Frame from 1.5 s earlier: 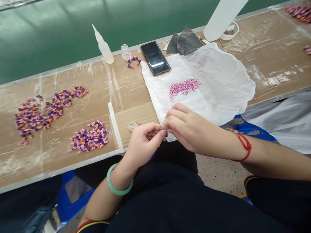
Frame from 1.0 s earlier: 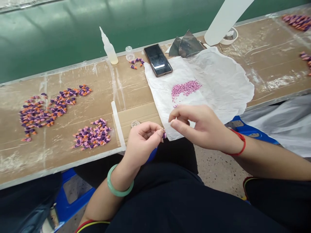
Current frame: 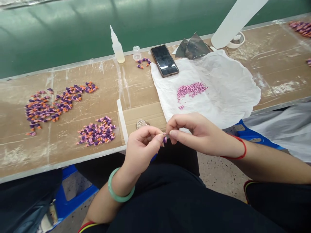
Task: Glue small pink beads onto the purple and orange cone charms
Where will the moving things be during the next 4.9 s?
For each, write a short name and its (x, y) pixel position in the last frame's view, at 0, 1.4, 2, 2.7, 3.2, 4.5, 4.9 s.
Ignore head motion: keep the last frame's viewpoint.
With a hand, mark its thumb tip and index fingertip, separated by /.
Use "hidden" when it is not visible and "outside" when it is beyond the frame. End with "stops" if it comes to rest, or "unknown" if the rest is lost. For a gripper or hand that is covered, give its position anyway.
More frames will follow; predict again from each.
purple and orange cone charm: (164, 140) (142, 147) (140, 148) (139, 152) (144, 153) (110, 137) hidden
small pink bead: (168, 135) hidden hidden (145, 148) hidden hidden hidden
left hand: (163, 135)/(163, 141) (145, 149)/(144, 148) (143, 149)/(142, 149) (140, 154)/(136, 151) (147, 157)/(142, 155) (113, 140)/(113, 140) (66, 114)/(67, 113)
right hand: (169, 132)/(173, 139) (144, 124)/(150, 121) (142, 124)/(146, 120) (150, 149)/(155, 150) (149, 153)/(157, 156) (168, 117)/(171, 122) (183, 110)/(182, 113)

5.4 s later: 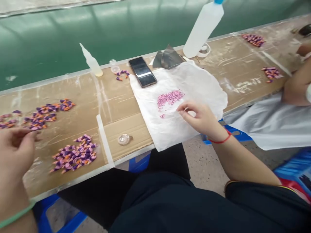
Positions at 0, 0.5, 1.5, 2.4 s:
purple and orange cone charm: hidden (85, 168) (152, 164) (151, 169)
right hand: (179, 113)/(178, 115) (169, 110)/(169, 112) (153, 146)/(154, 152) (156, 153)/(150, 160)

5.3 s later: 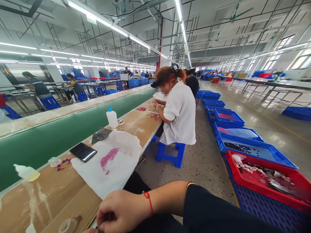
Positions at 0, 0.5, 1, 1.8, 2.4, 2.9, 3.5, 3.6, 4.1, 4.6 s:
purple and orange cone charm: hidden hidden (92, 223) (85, 222) (88, 223) (86, 225) outside outside outside outside
small pink bead: hidden hidden hidden (85, 214) hidden hidden (75, 223) (73, 224) outside outside
right hand: outside/(100, 230) (100, 232)/(100, 226) (97, 219)/(98, 216) (89, 209)/(89, 215) (90, 214)/(92, 218) (89, 218)/(90, 221) (77, 217)/(80, 221) (75, 216)/(80, 218) (74, 219)/(77, 218) outside

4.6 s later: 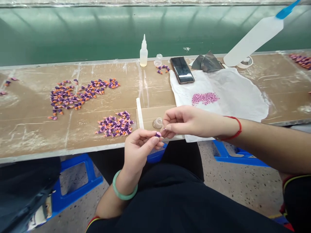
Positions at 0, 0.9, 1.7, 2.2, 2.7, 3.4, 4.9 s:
purple and orange cone charm: (158, 135) (186, 151) (184, 150) (183, 148) (189, 152) (183, 144) hidden
left hand: (163, 138)/(157, 136) (189, 156)/(184, 152) (184, 154)/(184, 152) (182, 152)/(184, 150) (191, 155)/(185, 150) (181, 148)/(183, 144) (98, 101)/(101, 102)
right hand: (165, 130)/(168, 132) (191, 157)/(201, 156) (189, 154)/(200, 155) (186, 151)/(198, 154) (195, 154)/(201, 160) (188, 143)/(200, 151) unknown

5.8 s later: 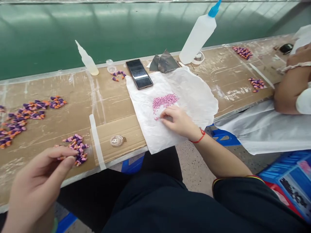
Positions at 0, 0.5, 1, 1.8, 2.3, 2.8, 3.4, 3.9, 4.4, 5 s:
purple and orange cone charm: (73, 149) (112, 168) (144, 152) (142, 156) (136, 161) (111, 169) (105, 167) (86, 175) (92, 176) (95, 176)
small pink bead: hidden hidden (156, 135) (144, 153) hidden hidden hidden (95, 170) hidden hidden
right hand: (163, 119)/(163, 121) (160, 119)/(162, 122) (158, 131)/(160, 139) (147, 152)/(150, 157) (144, 156)/(145, 163) (121, 142)/(126, 141) (116, 141)/(118, 142) (98, 171)/(102, 174) (100, 175)/(104, 178) (106, 171)/(108, 182)

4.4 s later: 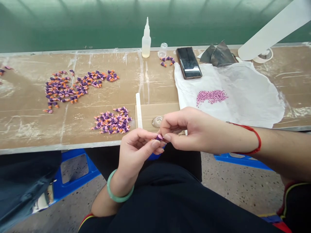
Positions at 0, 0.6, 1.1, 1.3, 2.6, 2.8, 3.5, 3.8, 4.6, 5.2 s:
purple and orange cone charm: (159, 137) (162, 137) (165, 135) (162, 132) hidden hidden hidden hidden hidden hidden
purple and orange cone charm: hidden hidden hidden hidden (105, 99) (127, 112) (160, 138) (169, 143) (188, 130) (188, 134)
left hand: (163, 141)/(157, 139) (166, 141)/(159, 139) (171, 136)/(164, 135) (166, 134)/(159, 135) (110, 100)/(108, 100) (129, 114)/(127, 111) (162, 137)/(161, 136) (171, 137)/(167, 146) (190, 129)/(189, 134) (195, 130)/(186, 136)
right hand: (164, 139)/(167, 143) (169, 137)/(174, 146) (175, 129)/(174, 137) (183, 115)/(178, 122) (232, 99)/(226, 102) (223, 106)/(219, 107) (201, 105)/(200, 109) (201, 105)/(200, 110) (196, 126)/(194, 132) (197, 134)/(190, 135)

